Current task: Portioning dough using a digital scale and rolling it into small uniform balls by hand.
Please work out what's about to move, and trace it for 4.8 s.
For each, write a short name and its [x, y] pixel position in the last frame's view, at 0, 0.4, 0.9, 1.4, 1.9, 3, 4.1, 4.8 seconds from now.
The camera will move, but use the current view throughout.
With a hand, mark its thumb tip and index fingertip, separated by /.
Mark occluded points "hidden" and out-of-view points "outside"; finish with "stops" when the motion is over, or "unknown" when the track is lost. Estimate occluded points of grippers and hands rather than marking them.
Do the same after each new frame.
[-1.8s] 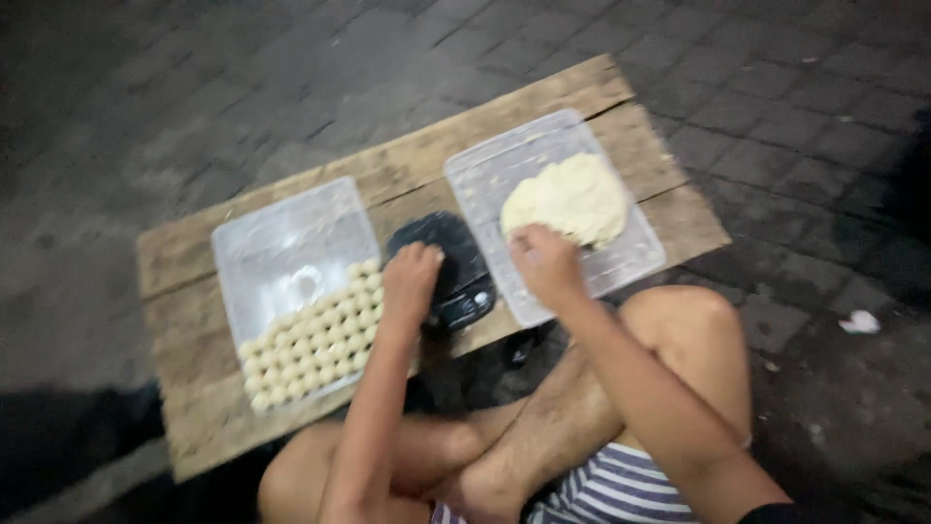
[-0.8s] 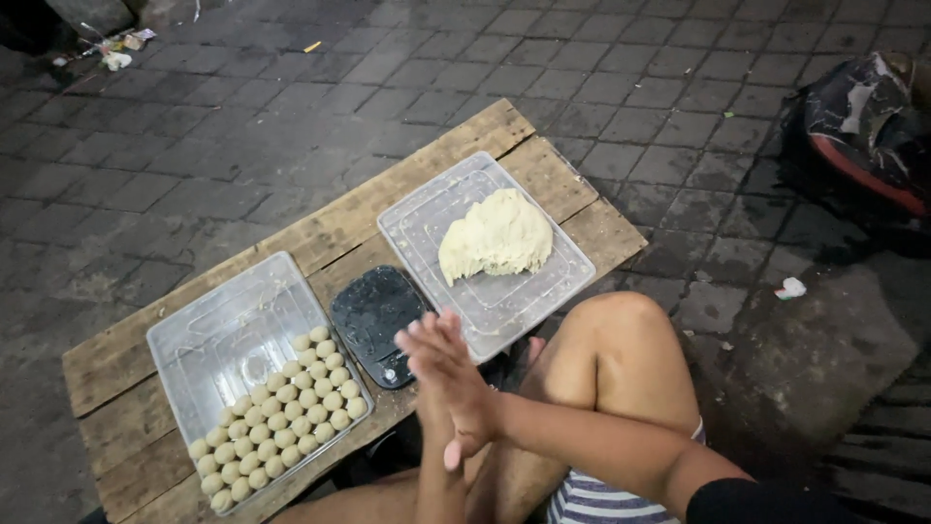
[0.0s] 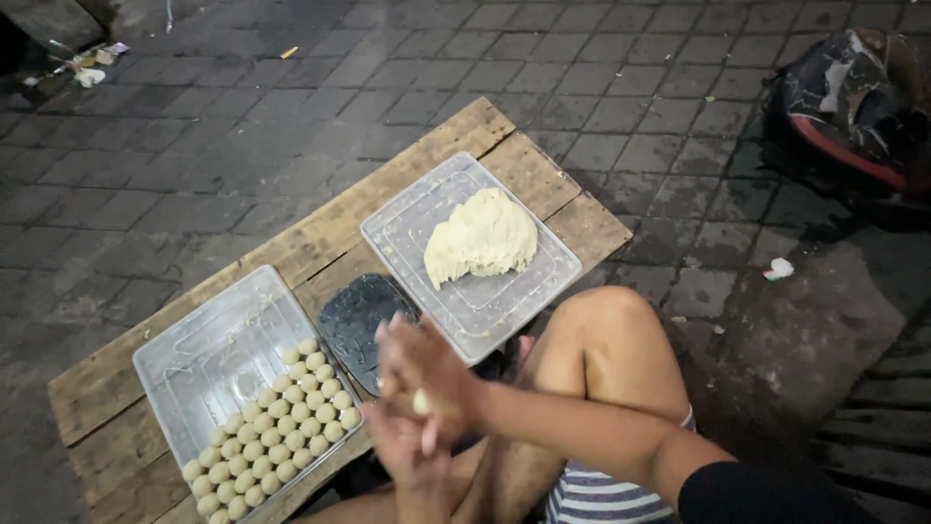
small dough ball: [422, 402] hidden hidden hidden [395, 428] hidden [247, 399] [247, 399]
left hand: [366, 405]/[395, 366] [430, 411]/[419, 377] [362, 405]/[379, 371] [416, 424]/[422, 400] [398, 396]/[395, 369] [227, 376]/[237, 370] [501, 362]/[483, 360] [483, 353]/[474, 355]
right hand: [410, 445]/[372, 365] [428, 479]/[377, 399] [405, 468]/[367, 407] [411, 463]/[376, 381] [396, 473]/[367, 400] [399, 349]/[408, 353] [443, 283]/[444, 281] [453, 308]/[453, 301]

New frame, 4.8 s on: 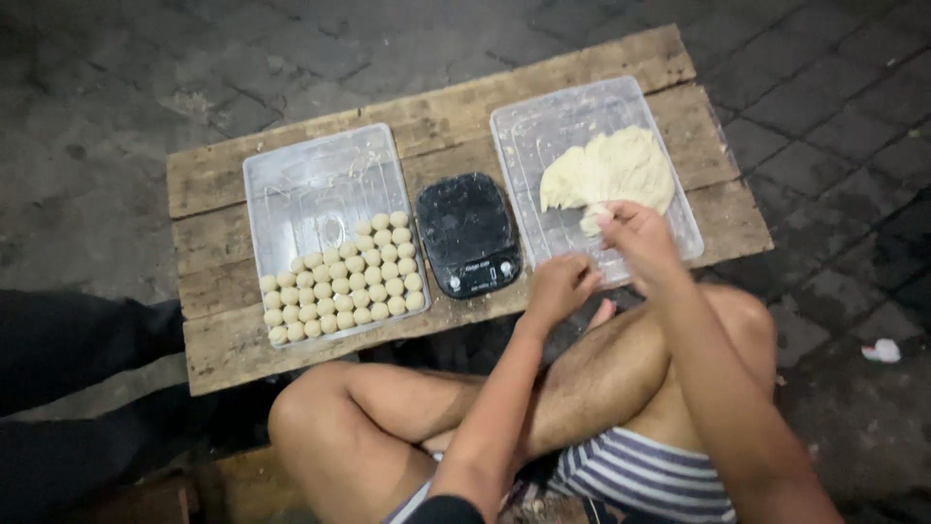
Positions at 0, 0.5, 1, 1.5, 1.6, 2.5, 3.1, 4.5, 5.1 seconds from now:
small dough ball: [595, 220] [516, 240] [459, 214] stops
left hand: [597, 274]/[586, 273] [516, 241]/[513, 233] [469, 235]/[465, 213] [584, 288]/[577, 285] [583, 287]/[573, 287] [579, 288]/[569, 290] [580, 287]/[565, 294] [585, 287]/[575, 289] [586, 288]/[575, 289]
right hand: [599, 218]/[600, 211] [556, 232]/[571, 190] [613, 196]/[619, 174] [594, 199]/[595, 199] [595, 202]/[596, 203] [460, 213]/[459, 205] [545, 204]/[548, 188] [461, 210]/[459, 209] [547, 231]/[544, 208]

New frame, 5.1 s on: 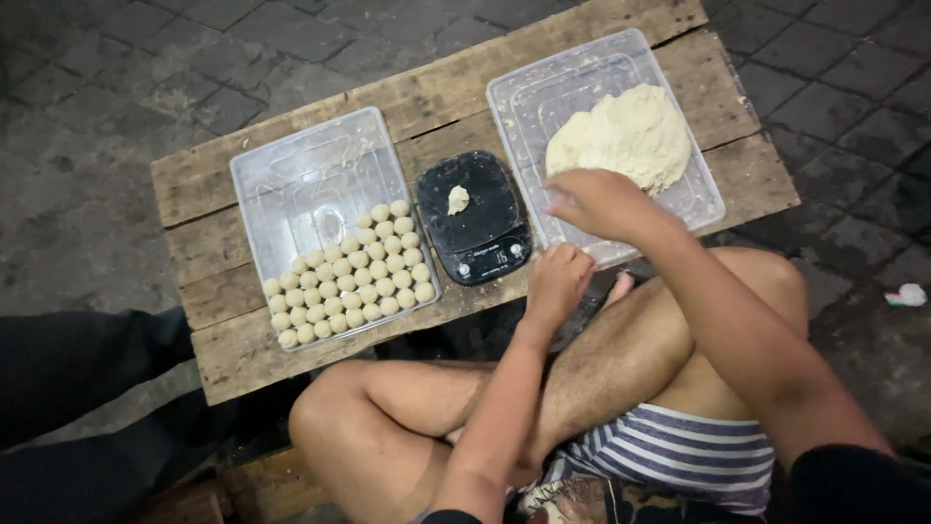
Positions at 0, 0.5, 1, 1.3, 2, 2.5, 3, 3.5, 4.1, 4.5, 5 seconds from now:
small dough ball: [458, 199] [458, 199] [454, 193] [460, 194] hidden hidden hidden hidden hidden [359, 227] [359, 227]
left hand: [598, 268]/[587, 269] [594, 268]/[587, 267] [448, 196]/[452, 176] [461, 213]/[462, 182] [526, 302]/[520, 295] [552, 299]/[538, 266] [530, 274]/[527, 253] [361, 224]/[383, 230] [343, 204]/[344, 198] [557, 266]/[553, 248] [621, 266]/[599, 259]
right hand: [555, 211]/[550, 187] [588, 230]/[589, 205] [581, 197]/[579, 173] [579, 189]/[576, 171] [559, 322]/[531, 219] [549, 335]/[538, 220] [511, 375]/[487, 273] [542, 234]/[555, 226] [572, 195]/[560, 204] [637, 160]/[646, 132] [606, 172]/[604, 169]

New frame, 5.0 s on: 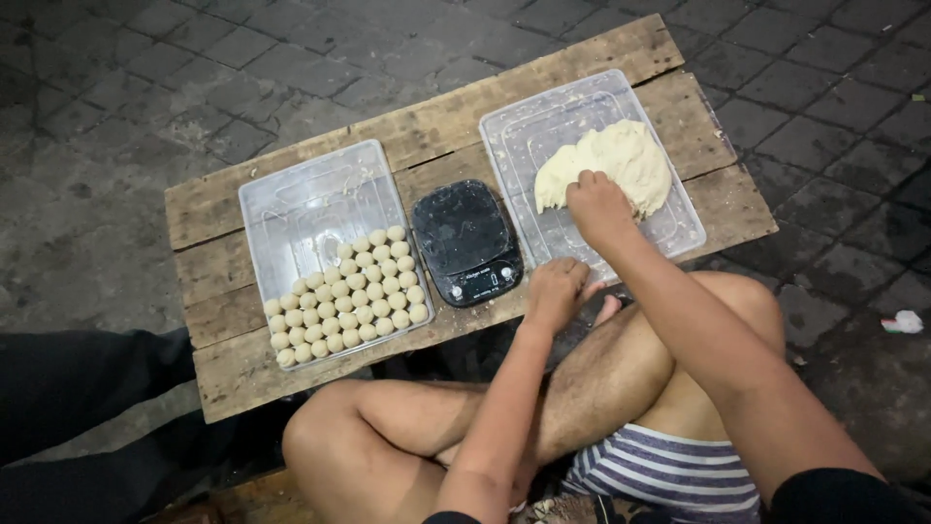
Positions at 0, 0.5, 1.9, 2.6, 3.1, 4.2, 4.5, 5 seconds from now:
small dough ball: hidden [604, 208] [532, 243] [460, 224] [454, 239] stops
left hand: [599, 286]/[579, 280] [598, 284]/[578, 283] [522, 249]/[531, 249] [461, 229]/[454, 219] [554, 285]/[548, 278] [568, 295]/[562, 294] stops
right hand: [583, 198]/[581, 195] [613, 212]/[608, 201] [552, 229]/[555, 188] [619, 177]/[621, 159] [564, 210]/[579, 182] [467, 230]/[463, 230] [453, 237]/[456, 222] [569, 194]/[568, 195]

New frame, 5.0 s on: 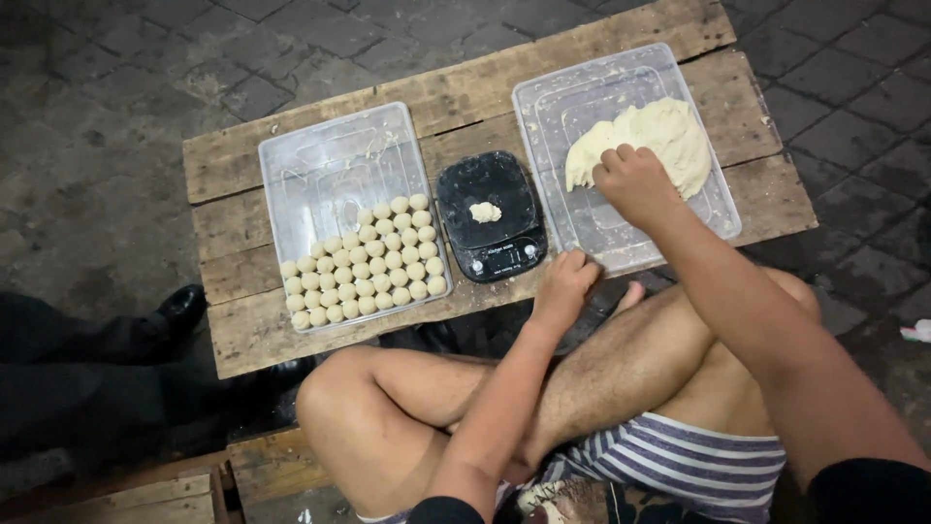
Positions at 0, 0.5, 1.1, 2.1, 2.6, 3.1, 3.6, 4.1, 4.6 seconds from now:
right hand: [608, 170]/[606, 172] [585, 184]/[586, 179] [481, 219]/[478, 211] [576, 176]/[567, 180] [563, 206]/[569, 202] [537, 201]/[538, 196] [487, 220]/[482, 218] [527, 189]/[524, 173] [663, 207]/[667, 180]

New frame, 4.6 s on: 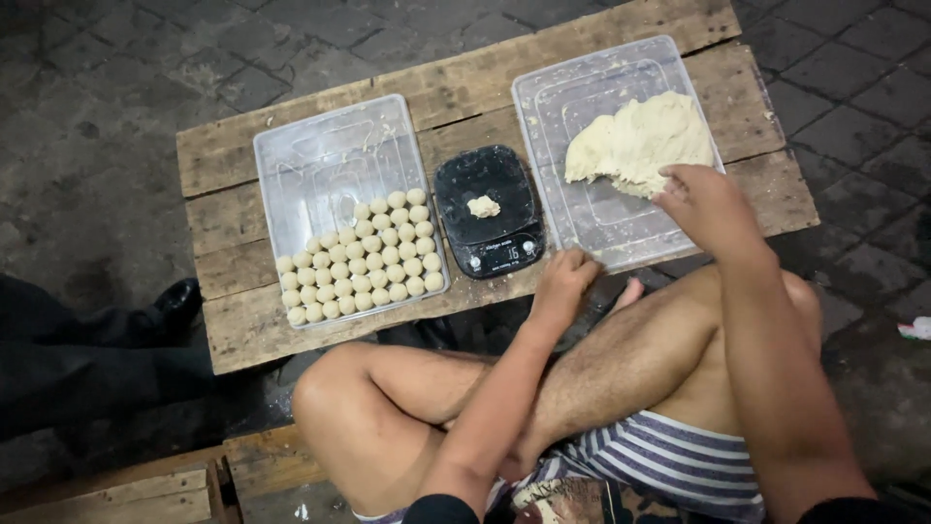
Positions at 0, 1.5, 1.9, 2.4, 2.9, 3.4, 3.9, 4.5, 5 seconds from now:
small dough ball: [483, 207] [497, 201] [512, 240] [538, 305] [532, 313] [527, 321] hidden hidden [351, 224]
left hand: [597, 276]/[597, 272] [497, 206]/[489, 194] [535, 239]/[537, 218] [557, 312]/[551, 259] [539, 365]/[532, 285] [545, 335]/[532, 270] [528, 316]/[526, 276] [527, 357]/[522, 301] [326, 216]/[356, 217]
right hand: [663, 204]/[668, 177] [610, 164]/[610, 153] [553, 207]/[551, 168] [539, 354]/[541, 240] [544, 340]/[559, 243] [533, 346]/[543, 248] [524, 347]/[518, 267] [523, 326]/[533, 259] [639, 234]/[629, 240]

